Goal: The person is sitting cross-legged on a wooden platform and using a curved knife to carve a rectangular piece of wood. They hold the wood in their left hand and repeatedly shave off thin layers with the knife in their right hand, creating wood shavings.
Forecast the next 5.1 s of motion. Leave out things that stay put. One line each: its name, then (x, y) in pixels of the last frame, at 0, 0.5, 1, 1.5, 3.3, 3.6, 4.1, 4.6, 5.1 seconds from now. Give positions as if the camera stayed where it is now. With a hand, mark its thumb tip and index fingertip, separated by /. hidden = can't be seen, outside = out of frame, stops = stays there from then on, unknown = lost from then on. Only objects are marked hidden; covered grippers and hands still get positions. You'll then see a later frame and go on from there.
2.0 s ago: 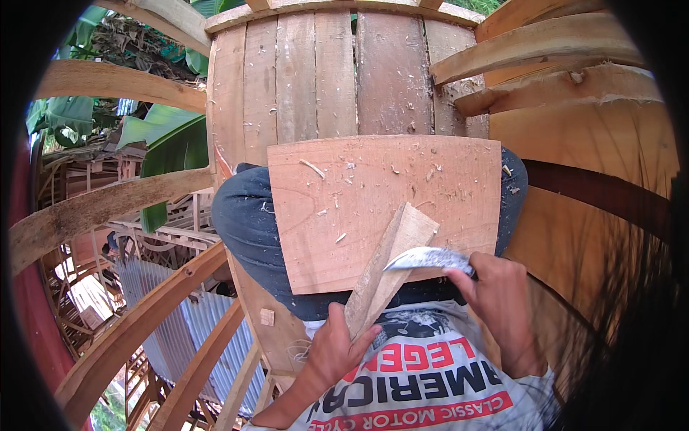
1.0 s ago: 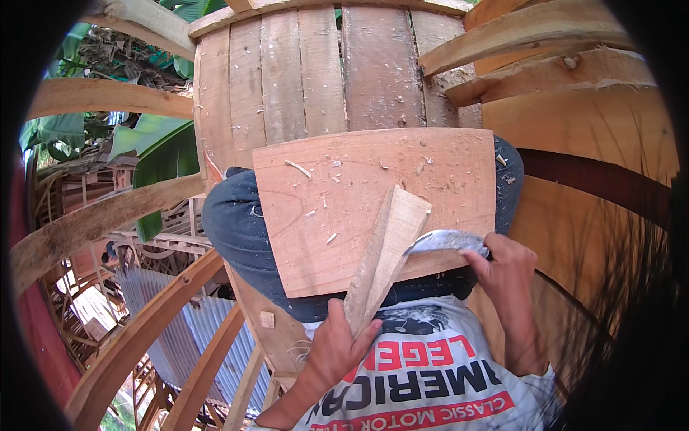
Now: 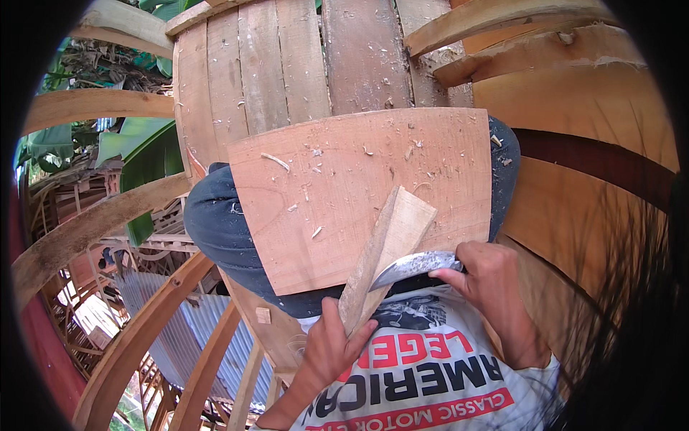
curved knife: (428, 261) (417, 262) (429, 257) (415, 276) (410, 262) (400, 283) (461, 227) (419, 263) (399, 263)
rectangular piece of wood: (386, 255) (385, 254) (389, 248) (386, 252) (366, 245) (368, 251) (368, 251) (375, 244) (371, 241)
left hand: (375, 320)/(342, 310) (374, 320)/(342, 309) (377, 319)/(344, 304) (373, 321)/(338, 305) (362, 320)/(339, 306) (364, 318)/(340, 304) (362, 319)/(340, 301) (371, 316)/(341, 300) (361, 315)/(338, 294)
right hand: (434, 275)/(468, 268) (423, 278)/(457, 271) (446, 278)/(465, 277) (441, 278)/(454, 279) (440, 298)/(431, 280) (434, 309)/(424, 294) (480, 274)/(471, 264) (450, 298)/(441, 284) (431, 288)/(439, 277)

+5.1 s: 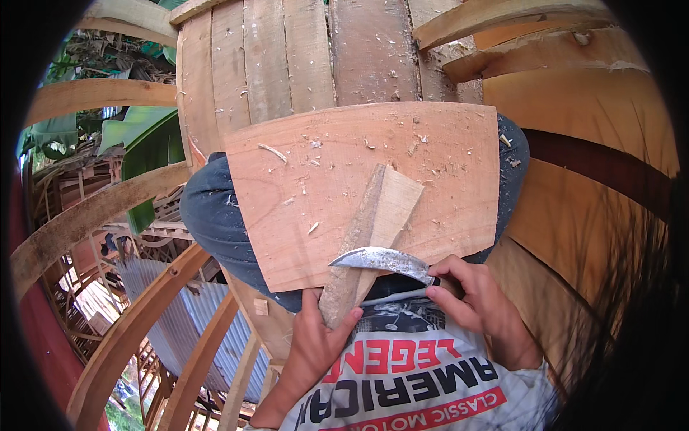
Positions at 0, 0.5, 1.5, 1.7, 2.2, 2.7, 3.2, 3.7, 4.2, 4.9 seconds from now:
curved knife: (397, 262) (408, 262) (432, 278) (420, 275) (532, 147) (506, 148) (501, 155) (479, 179) (527, 133) (443, 214)
rectangular piece of wood: (370, 237) (378, 239) (395, 243) (392, 242) (394, 248) (398, 252) (399, 245) (399, 255) (439, 216) (406, 183)
left hand: (356, 312)/(334, 289) (357, 313)/(343, 287) (367, 312)/(352, 284) (365, 313)/(351, 283) (367, 316)/(352, 293) (367, 318)/(356, 290) (369, 315)/(356, 283) (361, 324)/(338, 313) (405, 302)/(364, 266) (400, 297)/(359, 256)
right hand: (429, 289)/(437, 278) (418, 275)/(450, 270) (433, 290)/(472, 286) (420, 288)/(457, 279) (519, 179)/(541, 204) (508, 175)/(530, 199) (506, 177)/(526, 203) (465, 232)/(445, 210) (467, 203)/(445, 196) (439, 239)/(472, 227)

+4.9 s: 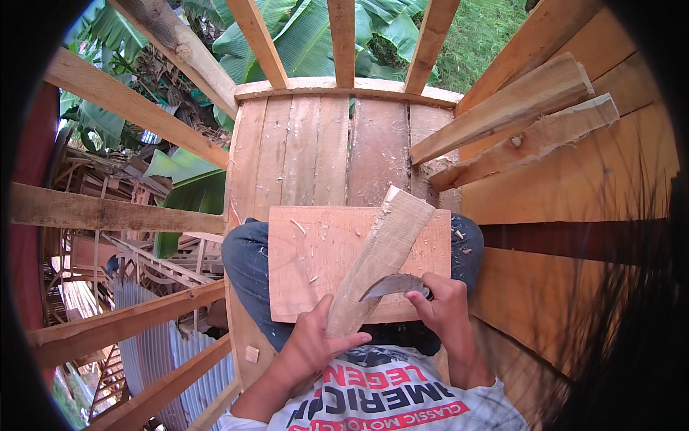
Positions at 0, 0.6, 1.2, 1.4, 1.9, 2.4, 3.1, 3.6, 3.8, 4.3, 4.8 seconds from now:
curved knife: (405, 283) (405, 271) (497, 209) (420, 248) (420, 258) (442, 235) (407, 277) (429, 262) (415, 272) (408, 282) (422, 277)
rectangular piece of wood: (379, 259) (361, 258) (329, 267) (318, 235) (386, 247) (371, 260) (405, 253) (407, 266) (405, 263) (404, 260) (412, 262)
left hand: (366, 335)/(342, 305) (349, 341)/(336, 303) (329, 333)/(315, 308) (319, 304)/(307, 278) (362, 318)/(363, 288) (353, 330)/(354, 299) (371, 311)/(364, 292) (376, 323)/(368, 305) (373, 321)/(366, 302) (369, 317)/(367, 293) (374, 325)/(372, 298)
right hand: (398, 298)/(428, 295) (396, 280)/(438, 278) (480, 218)/(492, 242) (413, 260)/(440, 269) (413, 269)/(445, 273) (426, 260)/(445, 268) (402, 289)/(419, 290) (417, 272)/(446, 273) (403, 284)/(430, 284) (397, 293)/(427, 293) (411, 289)/(448, 280)

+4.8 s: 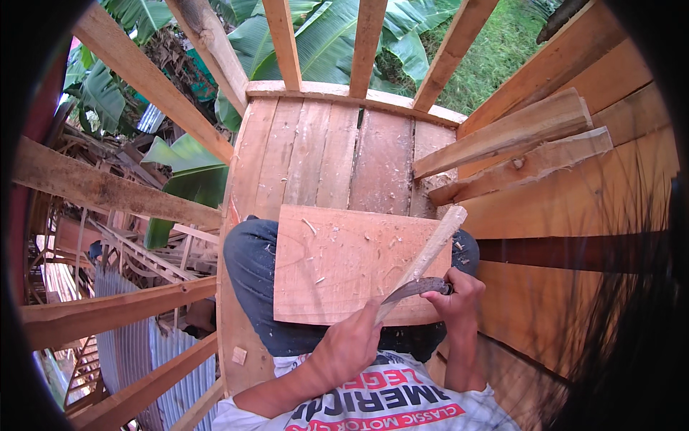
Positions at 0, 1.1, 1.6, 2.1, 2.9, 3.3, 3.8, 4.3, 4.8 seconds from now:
curved knife: (424, 284) (402, 291) (484, 239) (397, 283) (444, 261) (428, 279) (455, 242) (379, 304) (355, 329)
rectangular piece of wood: (418, 268) (395, 277) (389, 287) (372, 253) (381, 261) (374, 259) (391, 295) (366, 286) (338, 312)
left hand: (379, 328)/(377, 301) (368, 336)/(364, 317) (362, 340)/(360, 322) (339, 312)/(330, 282) (359, 324)/(328, 295) (354, 321)/(324, 293) (362, 345)/(336, 317) (343, 340)/(319, 317) (321, 363)/(300, 351)
right hand: (414, 295)/(448, 288) (395, 302)/(425, 297) (474, 246)/(478, 262) (390, 294)/(412, 295) (437, 274)/(459, 283) (420, 288)/(434, 294) (448, 260)/(463, 276) (382, 315)/(406, 315) (365, 342)/(389, 340)

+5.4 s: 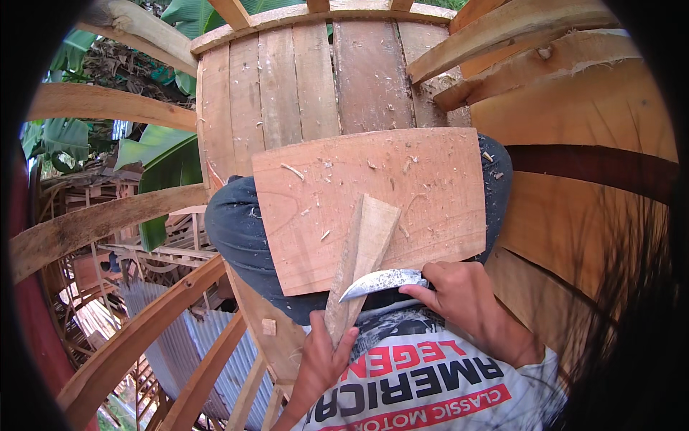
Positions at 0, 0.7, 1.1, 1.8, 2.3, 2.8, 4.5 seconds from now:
curved knife: (395, 278) (410, 251) (399, 267) (407, 266) (486, 177) (405, 281) (422, 244)
rectangular piece of wood: (362, 262) (363, 261) (365, 260) (371, 259) (377, 264) (380, 260) (376, 255)
right hand: (409, 288)/(438, 280) (416, 262)/(446, 260) (409, 273)/(439, 267) (411, 278)/(443, 271) (486, 199)/(505, 214) (410, 292)/(443, 286) (425, 254)/(459, 250)

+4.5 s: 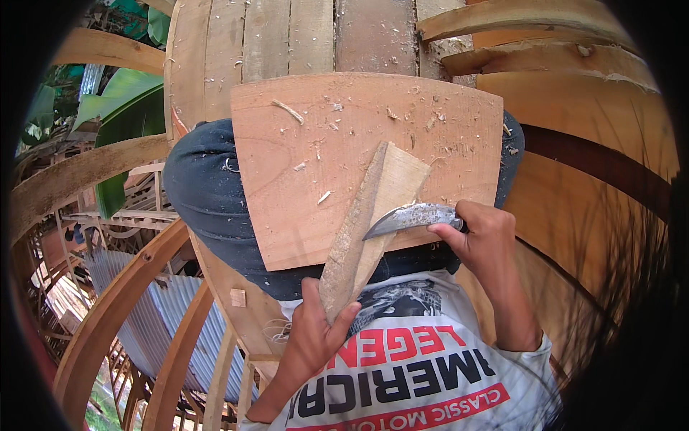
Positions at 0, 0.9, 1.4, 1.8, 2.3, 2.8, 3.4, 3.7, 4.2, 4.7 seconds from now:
curved knife: (425, 214) (491, 163) (453, 159) (475, 147) (507, 138) (509, 128) (536, 142) (547, 148) (457, 204) (461, 200)
rectangular piece of wood: (370, 223) (371, 226) (326, 226) (349, 137) (376, 90) (430, 90) (475, 139) (483, 153) (495, 138) (485, 146)
left hand: (355, 304)/(326, 290) (354, 300)/(322, 287) (303, 312)/(279, 303) (310, 233)/(282, 236) (335, 211)/(306, 182) (434, 231)/(361, 175) (438, 255)/(414, 222) (419, 258)/(401, 269) (443, 243)/(433, 235) (442, 259)/(434, 245)
right hand: (430, 227)/(464, 224) (493, 177)/(503, 193) (455, 178)/(472, 183) (470, 170)/(473, 172) (471, 164)/(478, 168) (482, 165)/(468, 167) (489, 174)/(479, 167) (507, 179)/(488, 171) (455, 224)/(471, 214) (457, 220)/(495, 201)

